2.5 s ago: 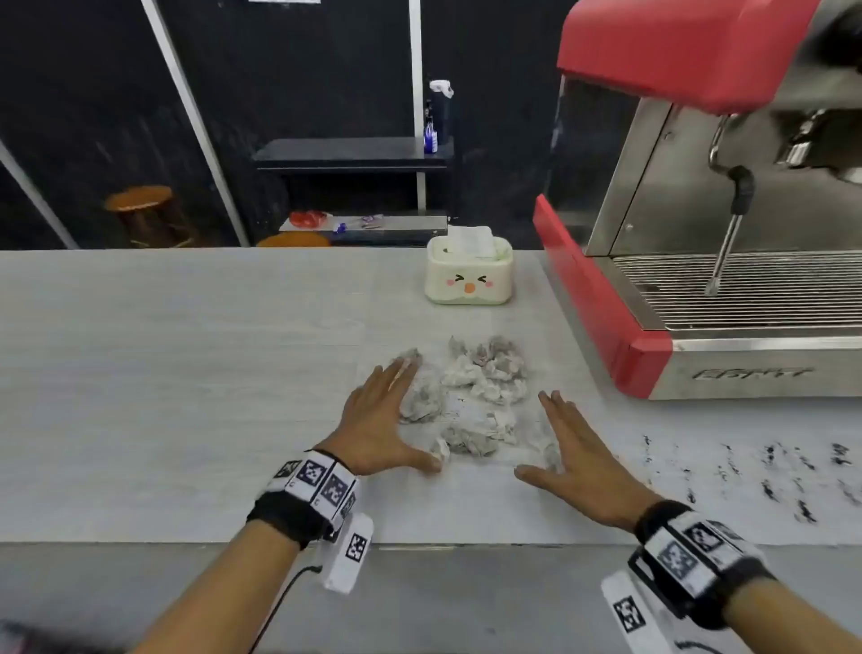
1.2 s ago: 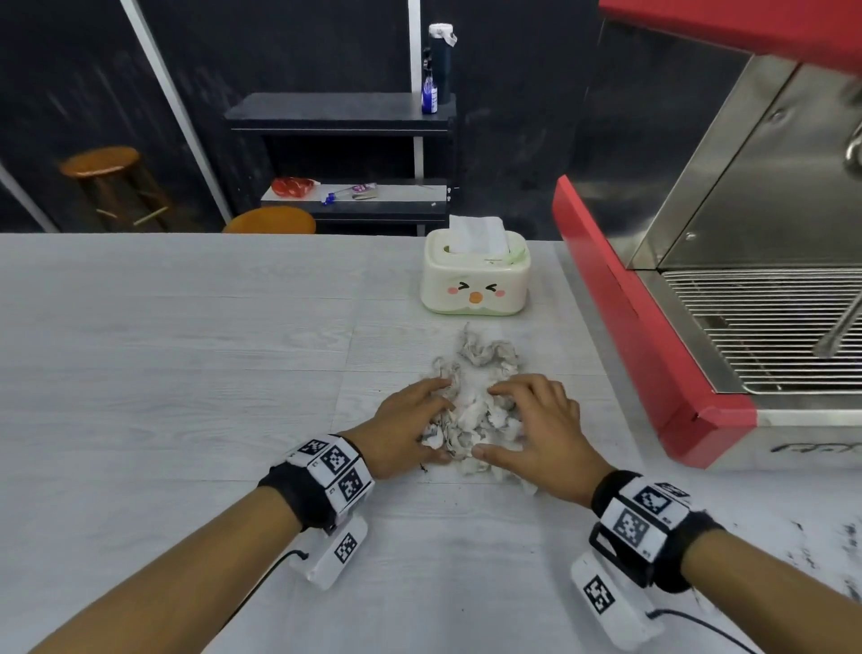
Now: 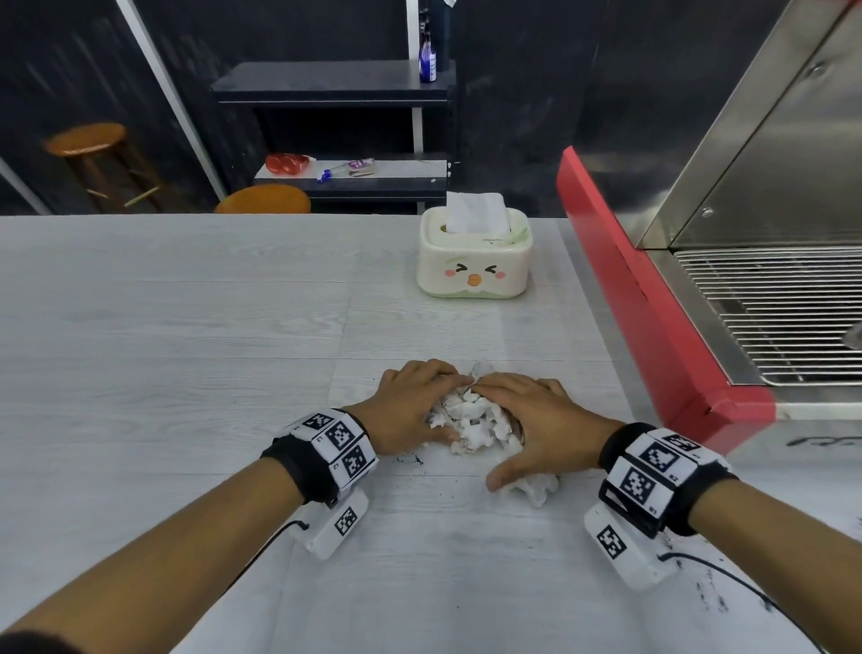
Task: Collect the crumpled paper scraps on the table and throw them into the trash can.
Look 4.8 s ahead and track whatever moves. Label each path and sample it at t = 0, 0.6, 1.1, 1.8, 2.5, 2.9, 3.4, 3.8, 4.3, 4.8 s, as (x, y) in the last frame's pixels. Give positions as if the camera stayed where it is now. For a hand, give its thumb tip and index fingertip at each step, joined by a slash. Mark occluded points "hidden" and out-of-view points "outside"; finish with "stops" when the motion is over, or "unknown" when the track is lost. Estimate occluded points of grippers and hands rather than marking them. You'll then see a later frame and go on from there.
crumpled paper scraps: (477, 421) (472, 417) (468, 402) (547, 440) outside outside outside outside outside outside
left hand: (463, 434)/(474, 374) (466, 432)/(472, 383) (462, 402)/(461, 389) (546, 433)/(532, 442) outside outside outside outside outside outside
right hand: (480, 485)/(465, 382) (470, 469)/(463, 381) (457, 416)/(468, 399) (546, 445)/(554, 438) outside outside outside outside outside outside

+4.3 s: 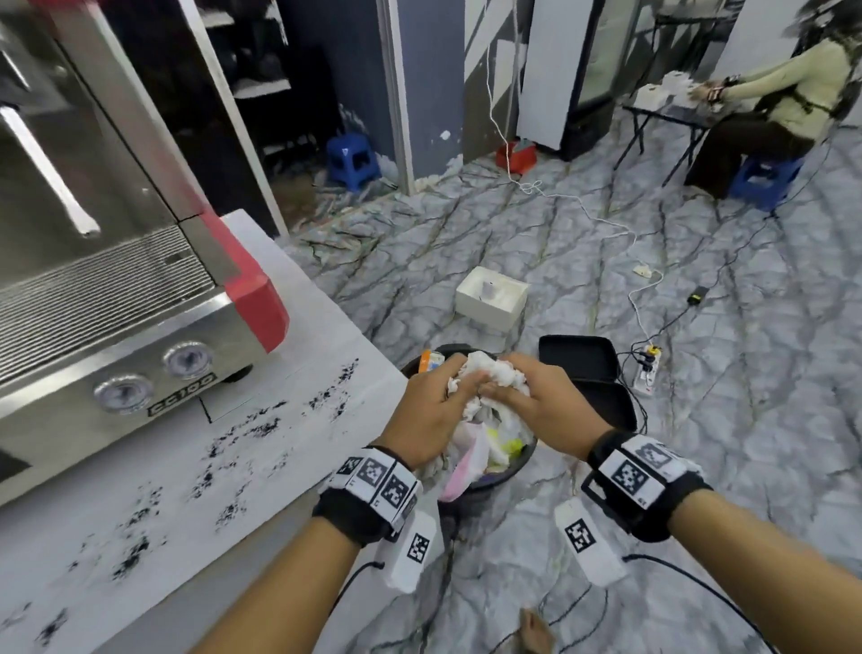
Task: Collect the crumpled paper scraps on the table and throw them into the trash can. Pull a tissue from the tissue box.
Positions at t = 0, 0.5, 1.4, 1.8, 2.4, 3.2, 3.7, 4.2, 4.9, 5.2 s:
crumpled paper scraps: (486, 382) (486, 367) (443, 415) (433, 434) (432, 440) (432, 440) hidden hidden hidden hidden
left hand: (483, 367)/(483, 371) (491, 342)/(492, 356) (436, 390)/(439, 395) (426, 409)/(416, 423) (454, 429)/(461, 434) outside outside outside unknown
right hand: (480, 387)/(487, 385) (491, 357)/(495, 359) (442, 395)/(445, 399) (438, 421)/(431, 408) (461, 426)/(457, 429) outside outside outside outside unknown

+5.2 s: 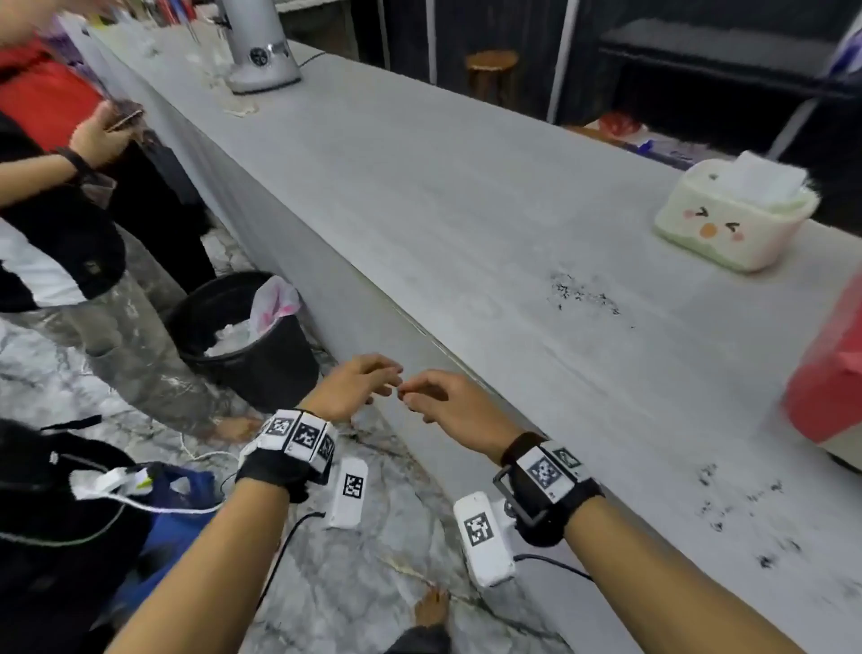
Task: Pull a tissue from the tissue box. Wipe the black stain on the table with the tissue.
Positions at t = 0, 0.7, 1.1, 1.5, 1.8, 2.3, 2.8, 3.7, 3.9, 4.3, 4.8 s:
white tissue: (761, 179) (761, 179) (761, 179) (761, 179) (764, 175) (773, 172) (771, 139) (540, 268) (521, 281) (510, 301) (512, 296)
left hand: (397, 370)/(406, 370) (636, 193)/(642, 194) (724, 148)/(730, 148) (746, 140)/(742, 137) (749, 167)/(733, 161) (757, 167)/(747, 167) (750, 129)/(745, 131) (526, 251)/(513, 256) (508, 265)/(498, 270) (500, 274)/(507, 258) (477, 273)/(498, 258)
right hand: (405, 396)/(399, 391) (660, 215)/(654, 211) (767, 170)/(761, 168) (800, 148)/(800, 152) (777, 169)/(795, 177) (785, 173)/(793, 178) (791, 135)/(794, 144) (555, 263)/(562, 276) (529, 278)/(542, 292) (518, 293)/(566, 283) (461, 288)/(500, 272)

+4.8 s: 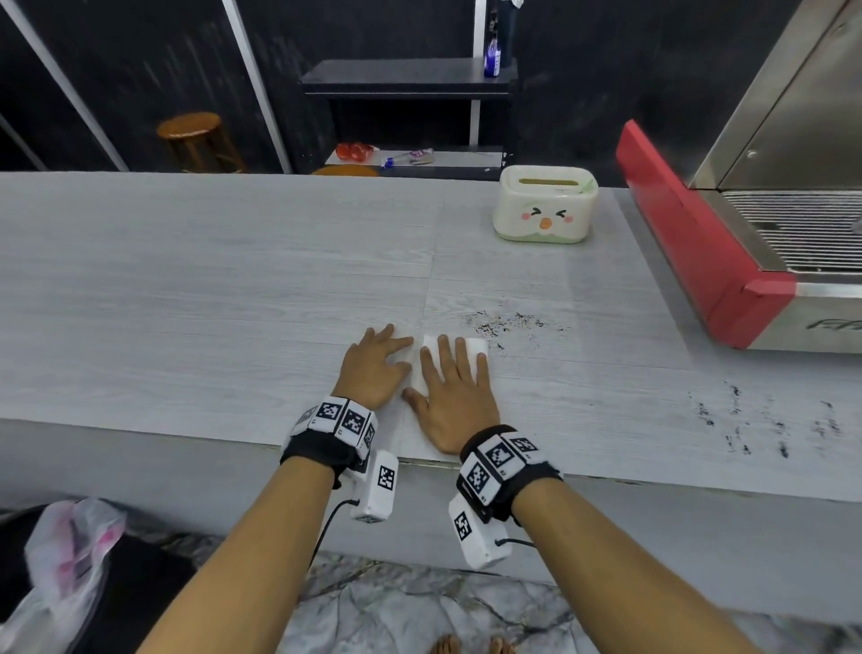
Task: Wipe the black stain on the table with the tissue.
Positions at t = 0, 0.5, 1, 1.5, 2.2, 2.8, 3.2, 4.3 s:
white tissue: (455, 364) (524, 371) (456, 318) (462, 323) (515, 309) (457, 298) (467, 299) (511, 277)
left hand: (407, 362)/(412, 333) (408, 367)/(411, 337) (408, 324)/(409, 302) (409, 332)/(409, 304) (424, 319)/(420, 291) (425, 319)/(420, 287) (424, 319)/(420, 287) (475, 307)/(468, 278)
right hand: (408, 388)/(427, 347) (483, 389)/(509, 350) (418, 329)/(443, 302) (421, 346)/(440, 312) (480, 321)/(505, 293) (432, 309)/(435, 288) (438, 316)/(457, 285) (516, 290)/(504, 266)

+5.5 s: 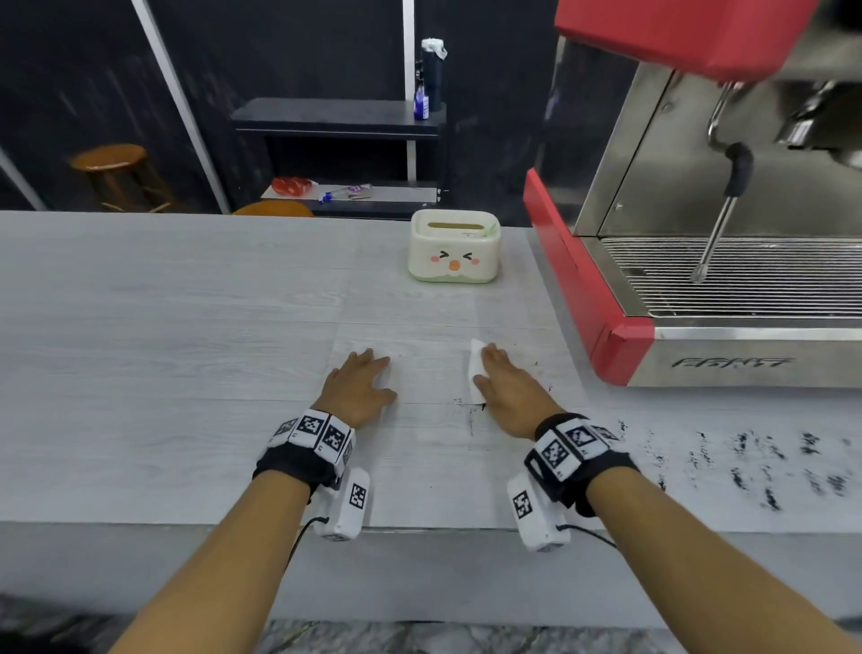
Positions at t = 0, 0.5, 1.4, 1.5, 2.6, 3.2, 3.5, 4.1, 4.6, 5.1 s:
white tissue: (488, 368) (445, 406) (453, 377) (454, 378) (479, 338) (518, 352) (560, 391) (542, 457) (557, 460) (631, 447)
left hand: (394, 392)/(384, 354) (387, 413)/(379, 372) (409, 397)/(402, 360) (408, 396)/(401, 359) (425, 378)/(418, 344) (425, 382)/(421, 348) (440, 403)/(436, 365) (468, 435)/(459, 394) (481, 439)/(471, 403) (478, 437)/(473, 404)
right hand: (483, 384)/(487, 360) (415, 436)/(432, 388) (418, 398)/(440, 360) (422, 402)/(444, 362) (447, 348)/(476, 324) (484, 367)/(513, 338) (525, 404)/(557, 374) (518, 484)/(517, 435) (530, 480)/(529, 429) (604, 454)/(614, 414)

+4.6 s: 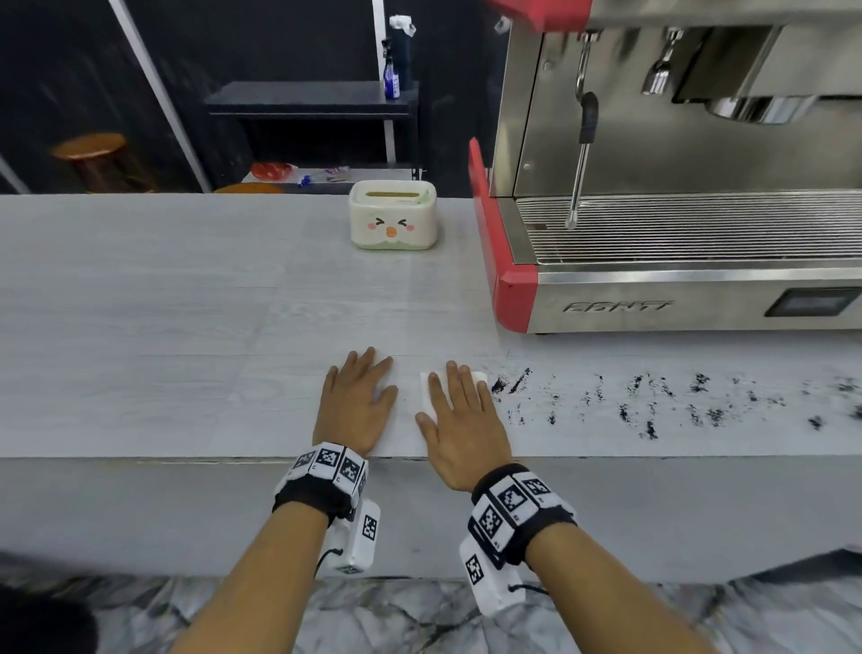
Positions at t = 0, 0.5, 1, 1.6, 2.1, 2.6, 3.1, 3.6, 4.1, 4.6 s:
white tissue: (454, 398) (523, 386) (466, 375) (542, 377) (499, 362) (552, 370) (513, 398) (584, 397) (532, 368) (576, 360)
left hand: (392, 383)/(388, 353) (388, 381)/(389, 354) (400, 376)/(402, 346) (404, 375)/(405, 345) (442, 376)/(439, 346) (440, 375)/(439, 345) (444, 379)/(445, 349) (455, 386)/(455, 357) (473, 379)/(472, 350) (478, 379)/(478, 353)
right hand: (421, 412)/(436, 374) (495, 391)/(514, 358) (436, 384)/(456, 347) (513, 377)/(536, 351) (469, 371)/(489, 337) (526, 369)/(541, 340) (488, 413)/(492, 375) (568, 415)/(564, 372) (511, 376)/(524, 342) (555, 366)/(566, 342)

